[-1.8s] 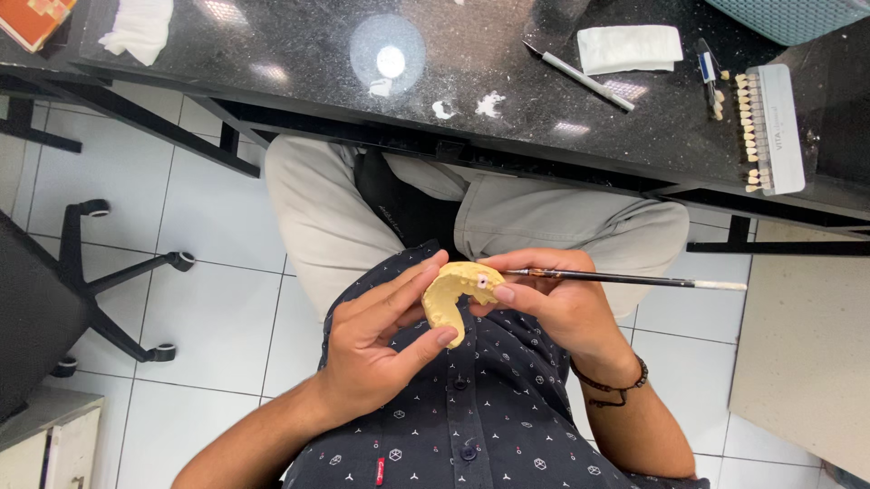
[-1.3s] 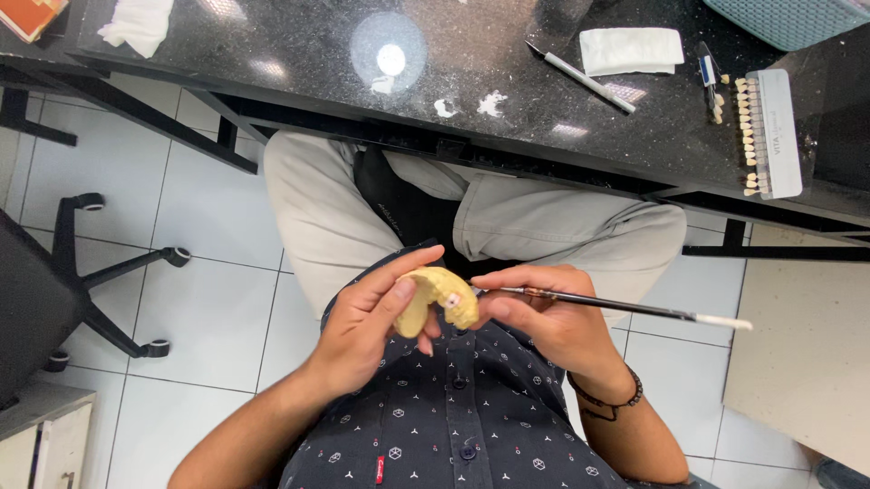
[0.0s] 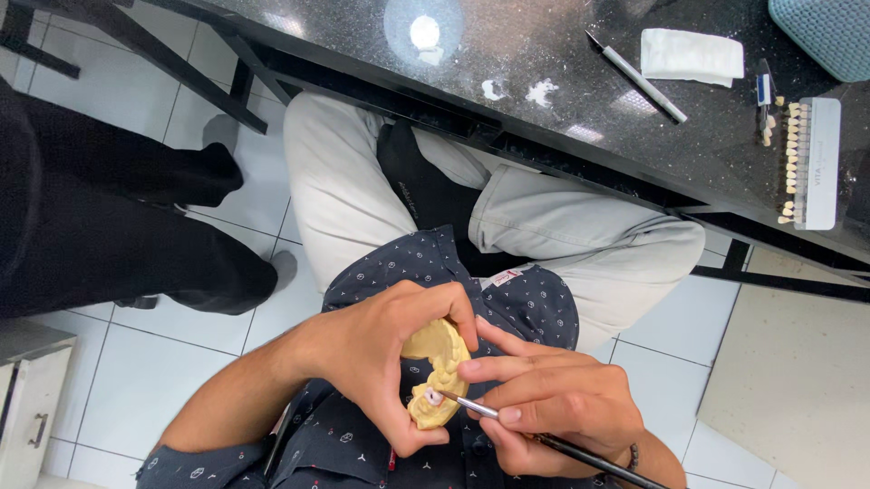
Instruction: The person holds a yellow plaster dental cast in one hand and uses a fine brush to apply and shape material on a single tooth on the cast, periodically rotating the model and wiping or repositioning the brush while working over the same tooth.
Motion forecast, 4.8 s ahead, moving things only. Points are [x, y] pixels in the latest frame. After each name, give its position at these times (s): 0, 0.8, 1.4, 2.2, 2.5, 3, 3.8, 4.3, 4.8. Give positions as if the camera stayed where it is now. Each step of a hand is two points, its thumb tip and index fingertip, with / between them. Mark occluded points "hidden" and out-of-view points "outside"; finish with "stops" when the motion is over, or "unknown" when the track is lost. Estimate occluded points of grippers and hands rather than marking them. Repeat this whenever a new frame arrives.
yellow plaster dental cast: [440, 367] [447, 360] [446, 367] [447, 366] [453, 366] [471, 279] [539, 271] [538, 276] [547, 280]
fine black-handled brush: [560, 446] [579, 441] [601, 445] [599, 443] [596, 445] [618, 375] [636, 394] [634, 403] [637, 413]
left hand: [437, 437]/[463, 343] [454, 427]/[470, 330] [447, 437]/[472, 346] [449, 432]/[473, 343] [455, 432]/[478, 342] [468, 335]/[490, 252] [522, 326]/[589, 238] [520, 328]/[586, 240] [527, 330]/[596, 246]
right hand: [487, 420]/[508, 409] [506, 410]/[529, 403] [502, 410]/[521, 404] [500, 409]/[521, 401] [503, 413]/[524, 405] [534, 337]/[547, 328] [567, 331]/[596, 331] [567, 335]/[594, 335] [572, 339]/[602, 341]

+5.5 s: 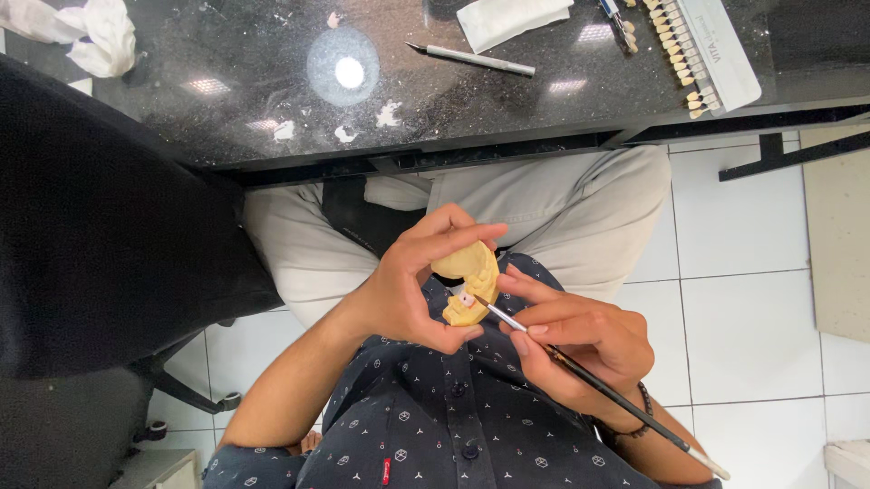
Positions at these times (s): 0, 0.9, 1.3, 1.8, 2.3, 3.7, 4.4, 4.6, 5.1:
yellow plaster dental cast: [472, 278] [480, 291] [482, 292] [483, 293] [484, 306] [474, 275] [475, 287] stops
fine black-handled brush: [595, 383] [618, 388] [607, 393] [605, 405] [607, 412] [613, 385] stops
left hand: [472, 332]/[503, 229] [472, 339]/[523, 250] [473, 341]/[525, 253] [473, 345]/[524, 253] [475, 360]/[524, 261] [494, 326]/[496, 235] [485, 340]/[506, 246] stops
right hand: [517, 330]/[538, 322] [528, 332]/[550, 336] [525, 338]/[547, 337] [527, 348]/[552, 342] [530, 359]/[557, 353] [537, 331]/[551, 327] stops

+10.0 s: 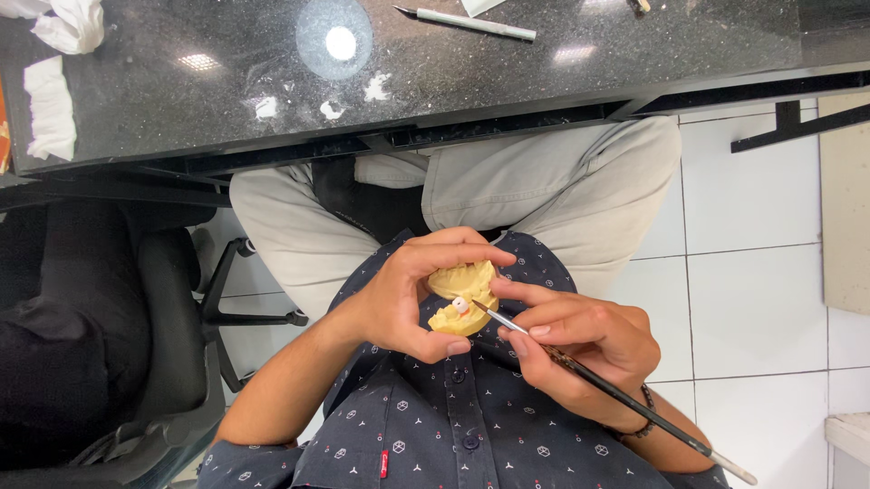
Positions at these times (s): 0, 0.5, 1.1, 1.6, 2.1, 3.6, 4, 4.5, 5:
yellow plaster dental cast: [464, 293] [452, 275] [418, 267] [347, 242] [338, 237] [386, 298] stops
fine black-handled brush: [608, 388] [645, 348] [574, 326] [635, 112] outside [544, 337] [547, 340] [544, 345] [534, 359]
left hand: [460, 348]/[507, 262] [494, 315]/[453, 227] [474, 282]/[407, 224] [416, 256]/[322, 207] [402, 254]/[319, 199] [399, 349]/[403, 240] [399, 352]/[407, 242] stops
right hand: [519, 330]/[540, 326] [570, 302]/[571, 288] [521, 275]/[493, 240] unknown

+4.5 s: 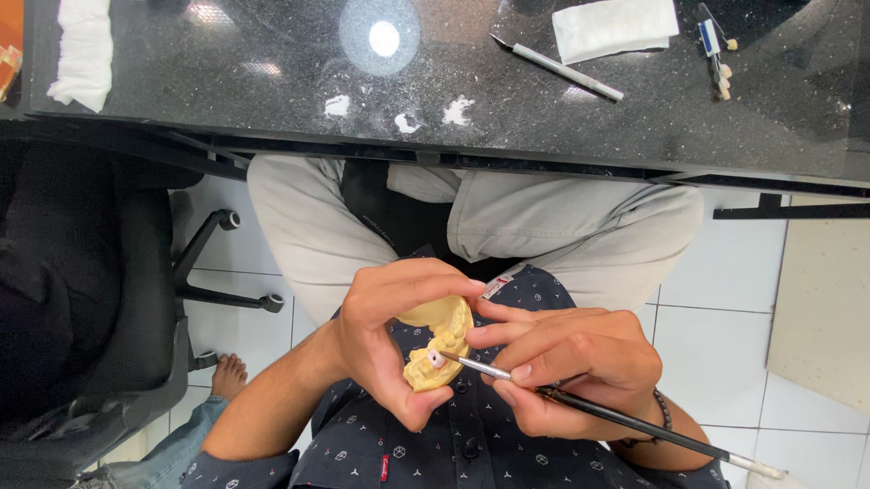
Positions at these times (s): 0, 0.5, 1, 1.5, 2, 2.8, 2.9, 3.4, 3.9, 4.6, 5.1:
yellow plaster dental cast: [440, 336] [442, 336] [435, 314] [434, 313] [435, 314] [432, 306] stops
fine black-handled brush: [605, 412] [594, 424] [568, 423] [568, 414] [566, 416] [573, 418] [576, 416] [578, 417] [577, 411] stops
left hand: [442, 388]/[473, 282] [443, 389]/[473, 285] [463, 361]/[444, 266] [468, 356]/[442, 263] [467, 359]/[444, 265] [483, 345]/[421, 266] [484, 345]/[417, 270] [479, 343]/[410, 277] stops
right hand: [505, 380]/[526, 371] [510, 385]/[528, 378] [508, 392]/[531, 376] [500, 378]/[523, 366] [497, 380]/[521, 369] [510, 381]/[533, 368] [512, 375]/[535, 364] [514, 373]/[538, 362] [512, 361]/[532, 353] [510, 367]/[532, 358] [508, 368]/[530, 359]

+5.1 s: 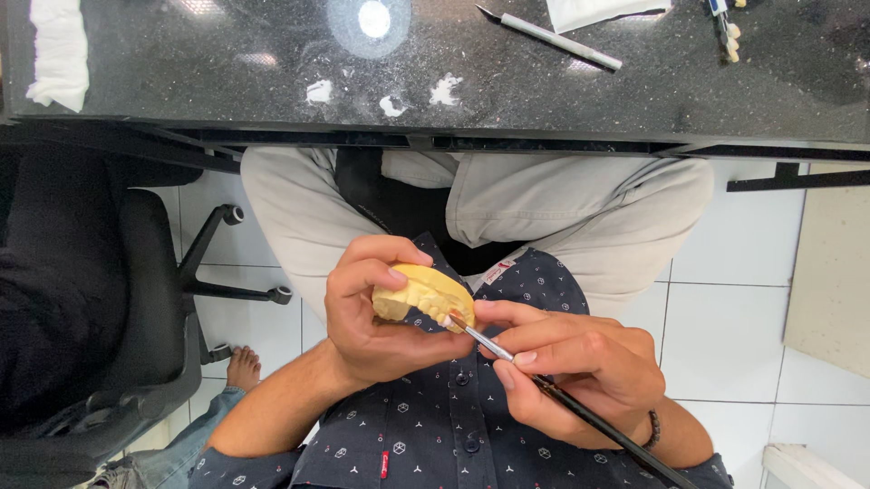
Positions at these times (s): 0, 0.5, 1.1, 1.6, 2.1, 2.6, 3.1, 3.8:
yellow plaster dental cast: [424, 296] [425, 294] [443, 302] [439, 284] [434, 265] [470, 286] [461, 301] [455, 309]
fine black-handled brush: [572, 403] [589, 396] [625, 382] [630, 325] [579, 326] [611, 312] [598, 318] [593, 322]
left hand: [473, 328]/[397, 273] [478, 335]/[402, 260] [483, 348]/[464, 246] [486, 317]/[454, 235] [479, 301]/[429, 220] [454, 325]/[457, 241] [449, 326]/[480, 288] [450, 343]/[477, 276]
right hand: [506, 358]/[527, 348] [532, 352]/[555, 342] [534, 340]/[545, 339] [568, 284]/[555, 270] [501, 288]/[512, 247] [533, 262]/[542, 231] [516, 271]/[520, 243] [512, 275]/[513, 244]

